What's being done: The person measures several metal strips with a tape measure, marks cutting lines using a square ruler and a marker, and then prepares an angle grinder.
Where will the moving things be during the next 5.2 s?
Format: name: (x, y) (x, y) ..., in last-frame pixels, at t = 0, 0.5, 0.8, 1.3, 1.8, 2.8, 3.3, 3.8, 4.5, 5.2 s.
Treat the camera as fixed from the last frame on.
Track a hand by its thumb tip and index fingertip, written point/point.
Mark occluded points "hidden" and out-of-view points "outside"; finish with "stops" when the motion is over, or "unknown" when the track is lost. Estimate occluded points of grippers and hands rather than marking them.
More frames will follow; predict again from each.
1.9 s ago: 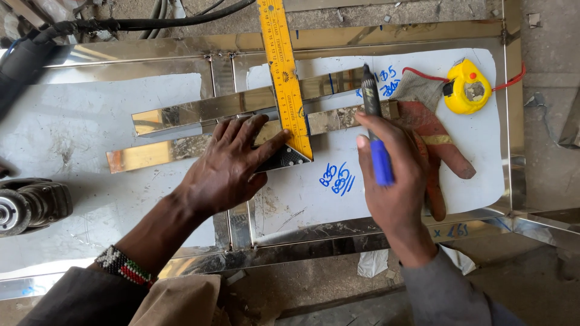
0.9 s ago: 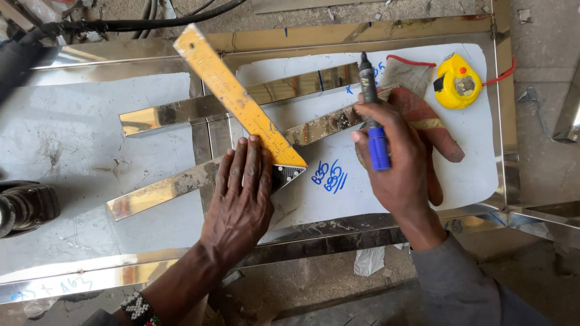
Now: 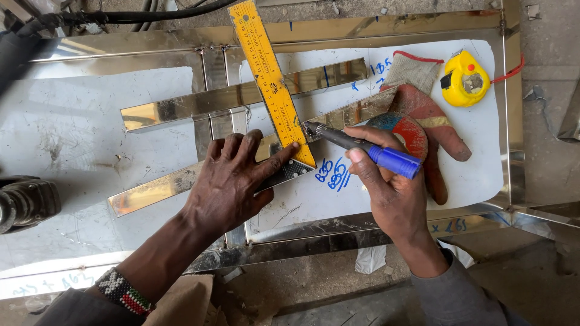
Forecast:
yellow try square with black handle: (282, 109) (281, 109) (281, 109) (275, 121) (275, 136) (279, 130) (279, 130) (279, 131) (274, 131) (313, 127)
black marker pen: (358, 148) (347, 154) (368, 160) (375, 114) (352, 124) (353, 172) (351, 167) (348, 172) (347, 161) (377, 163)
blue marker cap: (397, 162) (377, 172) (405, 165) (386, 156) (355, 165) (390, 193) (385, 183) (380, 186) (339, 203) (369, 197)
shiny metal strip: (256, 152) (256, 153) (255, 153) (257, 164) (257, 169) (259, 170) (259, 171) (259, 171) (256, 172) (253, 154)
left hand: (267, 190)/(295, 144) (265, 189)/(294, 144) (264, 189)/(295, 144) (248, 190)/(282, 156) (265, 195)/(279, 179) (267, 199)/(284, 165) (267, 199)/(283, 167) (265, 200)/(282, 167) (265, 211)/(277, 167) (243, 173)/(243, 167)
right hand: (358, 155)/(350, 134) (340, 160)/(336, 139) (361, 161)/(351, 150) (360, 135)/(356, 118) (341, 151)/(333, 134) (350, 184)/(341, 153) (349, 177)/(342, 148) (340, 172)/(334, 152) (316, 191)/(327, 170) (343, 188)/(363, 169)

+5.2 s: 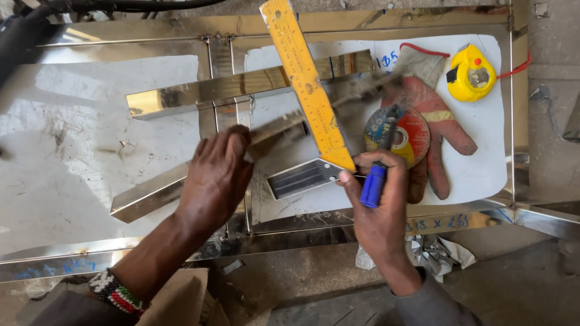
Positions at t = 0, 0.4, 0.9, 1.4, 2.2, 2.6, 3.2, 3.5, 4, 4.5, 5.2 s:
yellow try square with black handle: (320, 113) (287, 107) (278, 105) (278, 104) (279, 104) (265, 109) (98, 48) (109, 93) stops
black marker pen: (382, 152) (346, 150) (375, 147) (347, 133) (364, 145) (370, 128) (365, 127) (337, 129) outside hidden hidden
blue marker cap: (373, 187) (334, 179) (412, 158) (380, 145) (399, 154) (398, 154) (378, 176) (351, 170) (362, 123) (350, 44) (361, 56)
left hand: (247, 162)/(248, 156) (256, 179)/(296, 148) (273, 177)/(292, 144) (275, 176)/(292, 143) (274, 178)/(293, 142) (261, 177)/(271, 150) (94, 103)/(90, 79) (92, 170)/(97, 131) unknown
right hand: (347, 177)/(368, 158) (320, 171)/(328, 155) (378, 150)/(368, 129) (346, 139)/(341, 120) (358, 148)/(354, 135) (363, 144)/(362, 120) (349, 190)/(362, 127) (346, 178)/(345, 133) unknown

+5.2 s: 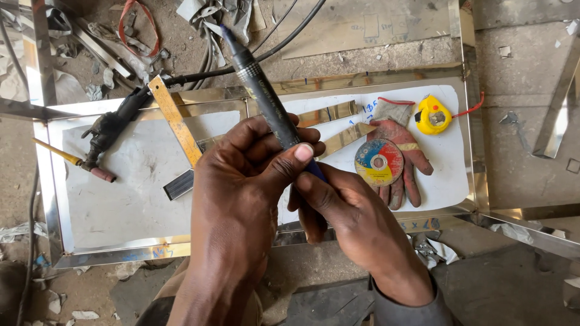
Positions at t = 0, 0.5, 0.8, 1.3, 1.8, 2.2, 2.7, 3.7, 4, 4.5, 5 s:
black marker pen: (270, 104) (197, 106) (291, 155) (299, 177) (316, 188) (307, 201) (315, 297) (312, 264) stops
blue marker cap: (314, 172) (319, 177) (368, 142) (348, 170) (359, 182) (341, 247) (330, 288) (325, 255) stops
cutting disc with multicoloured label: (379, 162) (379, 162) (379, 162) (379, 162) (379, 162) (379, 162) (379, 162) (379, 167) (367, 173) (113, 213) (57, 213)
green angle grinder: hidden (79, 242) (79, 242) (79, 242) (79, 242) (79, 242) (79, 242) (106, 234) (116, 259) (90, 260) (85, 270)
left hand: (312, 151)/(305, 129) (264, 128)/(246, 123) (274, 178)/(280, 148) (289, 193)/(296, 193) (313, 207)/(302, 197) (301, 213)/(289, 206) (203, 196)/(187, 172) (133, 240)/(104, 220) (137, 244)/(126, 235) (139, 237)/(107, 235) (135, 237)/(104, 235)
right hand: (299, 175)/(299, 214) (303, 185)/(304, 182) (350, 151)/(363, 108) (335, 189)/(325, 148) (345, 191)/(350, 200) (325, 203)/(328, 218) (325, 294)/(331, 295) (383, 184)/(395, 164) (366, 183)/(363, 181) (111, 227)/(121, 219) (46, 234)/(53, 223)

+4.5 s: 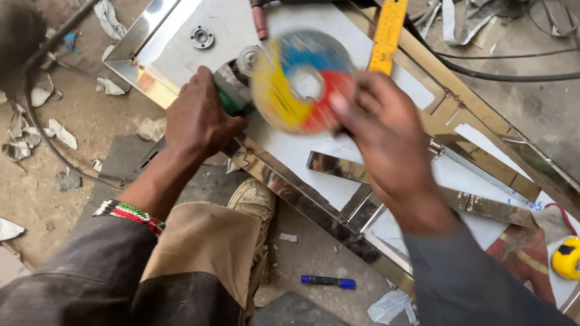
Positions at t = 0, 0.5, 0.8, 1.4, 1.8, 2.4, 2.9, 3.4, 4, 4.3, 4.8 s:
cutting disc with multicoloured label: (305, 82) (227, 13) (244, 49) (233, 56) (250, 67) (249, 61) (236, 58) (236, 58) (238, 57) (234, 58) (239, 54)
green angle grinder: (213, 104) (189, 108) (190, 111) (187, 115) (184, 116) (176, 113) (180, 114) (179, 116) (180, 116) (178, 116) (182, 118)
round metal lock nut: (201, 37) (201, 37) (201, 37) (201, 37) (201, 37) (166, 1) (230, 54) (228, 55) (233, 55) (227, 55) (243, 54)
left hand: (243, 123)/(215, 91) (236, 119)/(210, 87) (237, 119)/(208, 84) (241, 120)/(208, 84) (237, 121)/(208, 87) (227, 112)/(208, 90) (237, 121)/(206, 87) (235, 119)/(206, 88) (236, 118)/(207, 88) stops
right hand: (334, 100)/(340, 101) (259, 31)/(275, 28) (267, 67)/(260, 63) (255, 83)/(248, 79) (198, 32)/(184, 25) outside/(168, 2) (236, 66)/(230, 57) (232, 68)/(212, 48) (243, 64)/(238, 44) (230, 73)/(215, 32) (234, 146)/(265, 110)

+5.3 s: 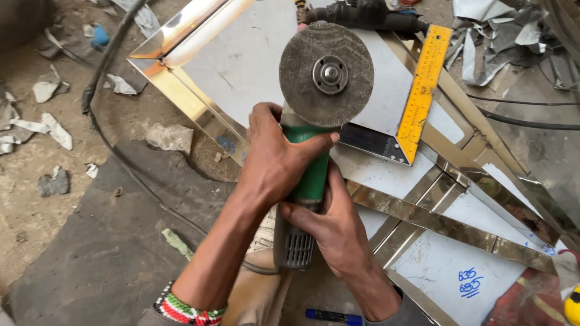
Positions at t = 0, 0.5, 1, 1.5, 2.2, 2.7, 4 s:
cutting disc with multicoloured label: (326, 75) (322, 89) (324, 87) (316, 86) (306, 84) (290, 81) (285, 82)
green angle grinder: (307, 168) (304, 171) (303, 168) (297, 166) (293, 164) (282, 160) (283, 161)
round metal lock nut: (330, 74) (328, 90) (331, 86) (322, 87) (310, 83) (291, 78) (286, 82)
left hand: (334, 133)/(286, 122) (324, 136)/(291, 102) (319, 130)/(299, 95) (274, 83)/(285, 109) (274, 91)/(284, 105) (259, 68)/(270, 99) (239, 118)/(243, 129)
right hand: (283, 203)/(305, 147) (316, 229)/(325, 177) (352, 90)/(347, 54) (312, 105)/(312, 64) (297, 95)/(303, 65) (276, 100)/(277, 66) (279, 84)/(276, 59)

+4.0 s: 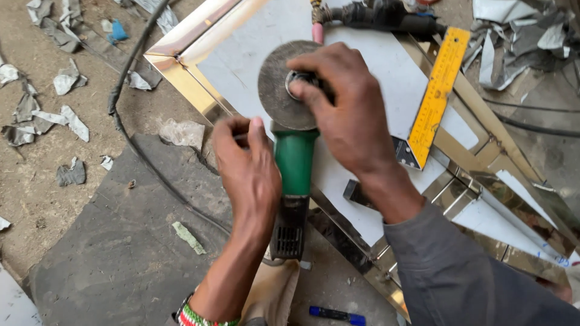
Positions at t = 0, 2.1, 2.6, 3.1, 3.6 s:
cutting disc with multicoloured label: (298, 85) hidden outside outside outside
green angle grinder: (294, 163) hidden outside outside outside
round metal lock nut: (300, 85) hidden outside outside outside
left hand: (251, 118)/(255, 129) (124, 176)/(127, 180) (177, 281)/(164, 255) outside outside

